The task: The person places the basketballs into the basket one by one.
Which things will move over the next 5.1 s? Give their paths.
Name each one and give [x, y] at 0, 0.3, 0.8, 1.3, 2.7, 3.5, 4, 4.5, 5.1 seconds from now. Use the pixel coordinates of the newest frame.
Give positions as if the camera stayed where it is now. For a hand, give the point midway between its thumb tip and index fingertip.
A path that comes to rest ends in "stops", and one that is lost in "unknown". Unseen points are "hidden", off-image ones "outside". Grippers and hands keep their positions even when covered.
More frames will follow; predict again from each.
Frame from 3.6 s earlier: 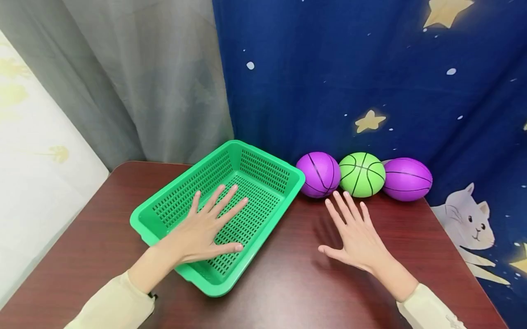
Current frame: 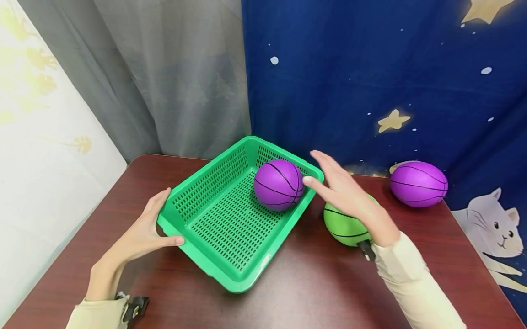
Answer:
green basketball: [350, 221] [350, 221] [365, 220] [355, 213] [268, 204] [244, 214] [238, 223] [222, 224] [222, 224]
right hand: [304, 167] [351, 188] [366, 213] [357, 207] [272, 199] [245, 208] [238, 217] [251, 204] [362, 175]

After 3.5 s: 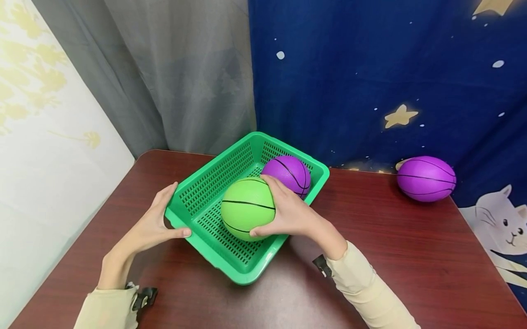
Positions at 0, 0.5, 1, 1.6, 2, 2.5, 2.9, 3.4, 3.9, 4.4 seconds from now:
green basketball: [249, 208] [244, 217] [228, 217] stops
purple basketball: [427, 178] [427, 178] [427, 178] [427, 178] [427, 178] [423, 178] [424, 178] [421, 176] [387, 152] [303, 133]
right hand: [250, 203] [244, 212] [256, 199] [368, 171] [423, 169] [432, 169] [428, 172] [427, 171] [396, 152] [313, 131]

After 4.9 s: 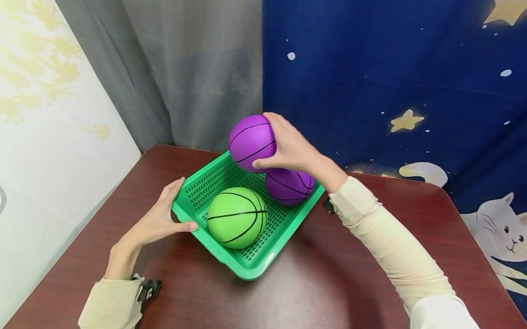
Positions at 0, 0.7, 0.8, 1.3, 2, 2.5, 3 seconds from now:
purple basketball: [254, 143] [242, 156] [242, 158] [244, 161] stops
left hand: [185, 202] [184, 202] [185, 201] [185, 201] [185, 202] [186, 188] [376, 303]
right hand: [254, 137] [239, 150] [238, 154] [247, 148] [338, 182] [355, 234] [368, 251]

